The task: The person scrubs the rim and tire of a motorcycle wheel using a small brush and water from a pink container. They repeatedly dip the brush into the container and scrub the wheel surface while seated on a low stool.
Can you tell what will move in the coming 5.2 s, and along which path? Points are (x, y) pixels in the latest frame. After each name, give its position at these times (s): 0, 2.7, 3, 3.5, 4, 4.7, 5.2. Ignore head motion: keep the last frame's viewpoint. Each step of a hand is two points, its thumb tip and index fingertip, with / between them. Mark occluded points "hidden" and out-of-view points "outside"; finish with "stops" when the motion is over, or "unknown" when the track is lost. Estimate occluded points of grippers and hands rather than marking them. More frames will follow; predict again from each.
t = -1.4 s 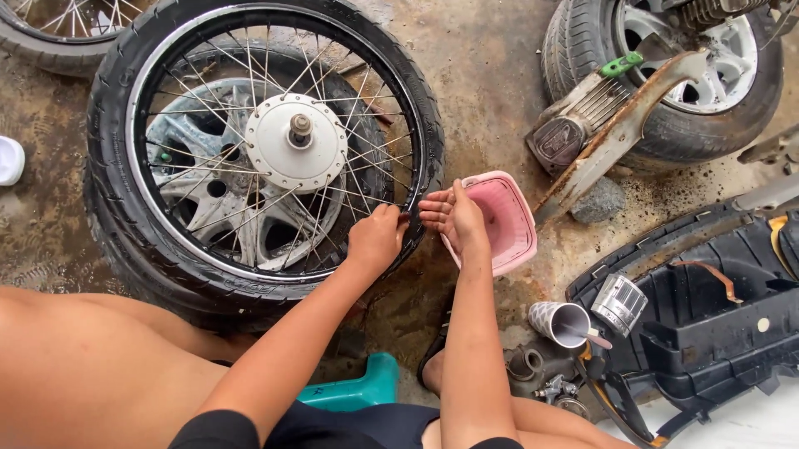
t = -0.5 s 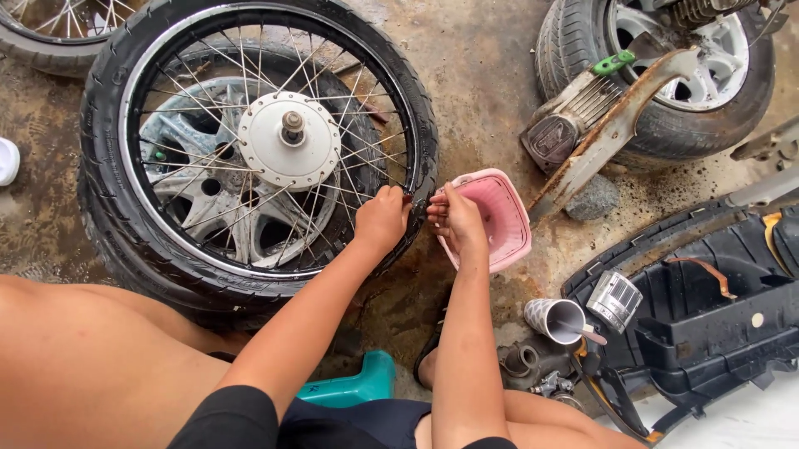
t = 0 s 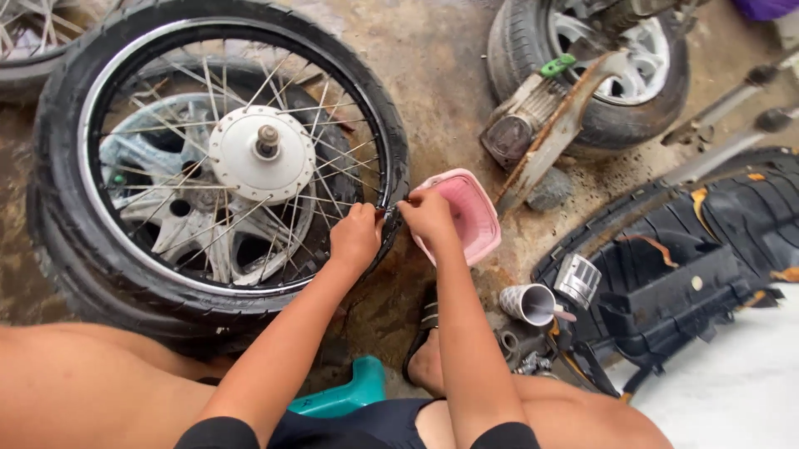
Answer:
small dark scrubbing brush: (380, 215) (380, 209) (375, 216) (381, 198) (357, 243) (370, 227) (368, 230)
left hand: (383, 221)/(369, 222) (384, 216)/(373, 214) (380, 223)/(369, 220) (386, 205)/(374, 206) (362, 247)/(350, 243) (369, 237)/(358, 235) (368, 238)/(356, 237)
right hand: (394, 205)/(403, 197) (448, 371)/(482, 354) (412, 166)/(422, 178) (398, 167)/(413, 167) (395, 145)/(400, 157) (402, 173)/(404, 186) (401, 172)/(404, 184)

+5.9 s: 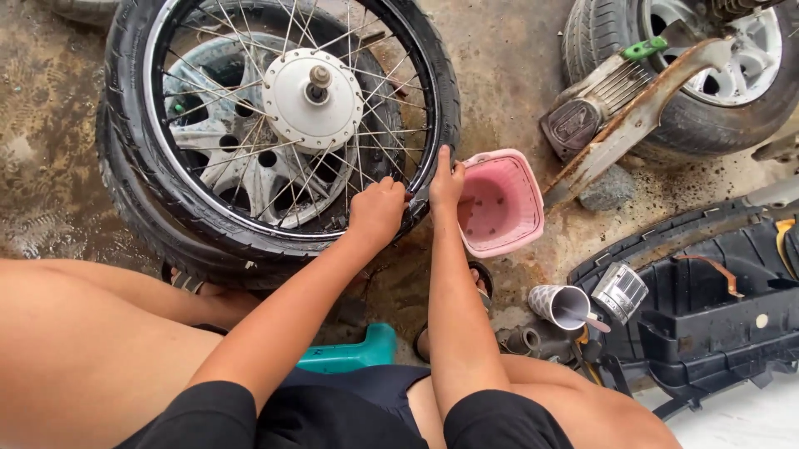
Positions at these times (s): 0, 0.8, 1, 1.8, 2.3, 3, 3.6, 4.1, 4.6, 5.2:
small dark scrubbing brush: (407, 197) (409, 200) (401, 201) (398, 204) (406, 195) (401, 208) (387, 213) (413, 190) (407, 200) (397, 209)
left hand: (401, 209)/(391, 203) (398, 204)/(393, 202) (396, 210)/(388, 206) (401, 212)/(388, 208) (407, 203)/(396, 199) (400, 213)/(390, 212) (389, 221)/(378, 218) (413, 201)/(402, 198) (407, 204)/(395, 203) (399, 213)/(386, 212)
right hand: (443, 147)/(445, 162) (445, 147)/(445, 161) (444, 146)/(444, 162) (423, 167)/(414, 189) (452, 143)/(430, 166) (469, 145)/(433, 166) stops

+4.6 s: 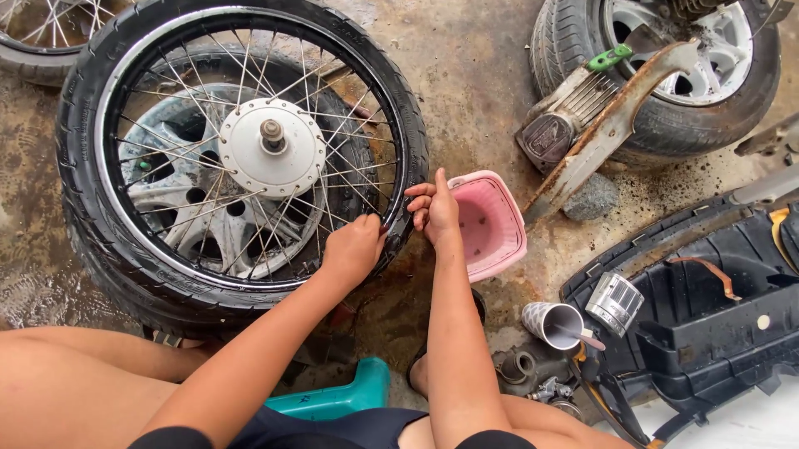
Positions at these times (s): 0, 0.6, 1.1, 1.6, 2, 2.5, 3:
small dark scrubbing brush: (383, 232) (374, 243) (370, 243) (394, 216) (379, 238) (367, 243) hidden
left hand: (384, 236)/(371, 237) (377, 246)/(363, 247) (375, 247)/(361, 248) (392, 223)/(381, 224) (381, 242)/(368, 242) (371, 246)/(358, 249) (387, 227)/(381, 222)
right hand: (444, 169)/(407, 191) (446, 172)/(406, 190) (445, 172)/(406, 191) (444, 173)/(406, 191) (443, 174)/(406, 193) (453, 217)/(452, 224) (399, 185)/(389, 216)

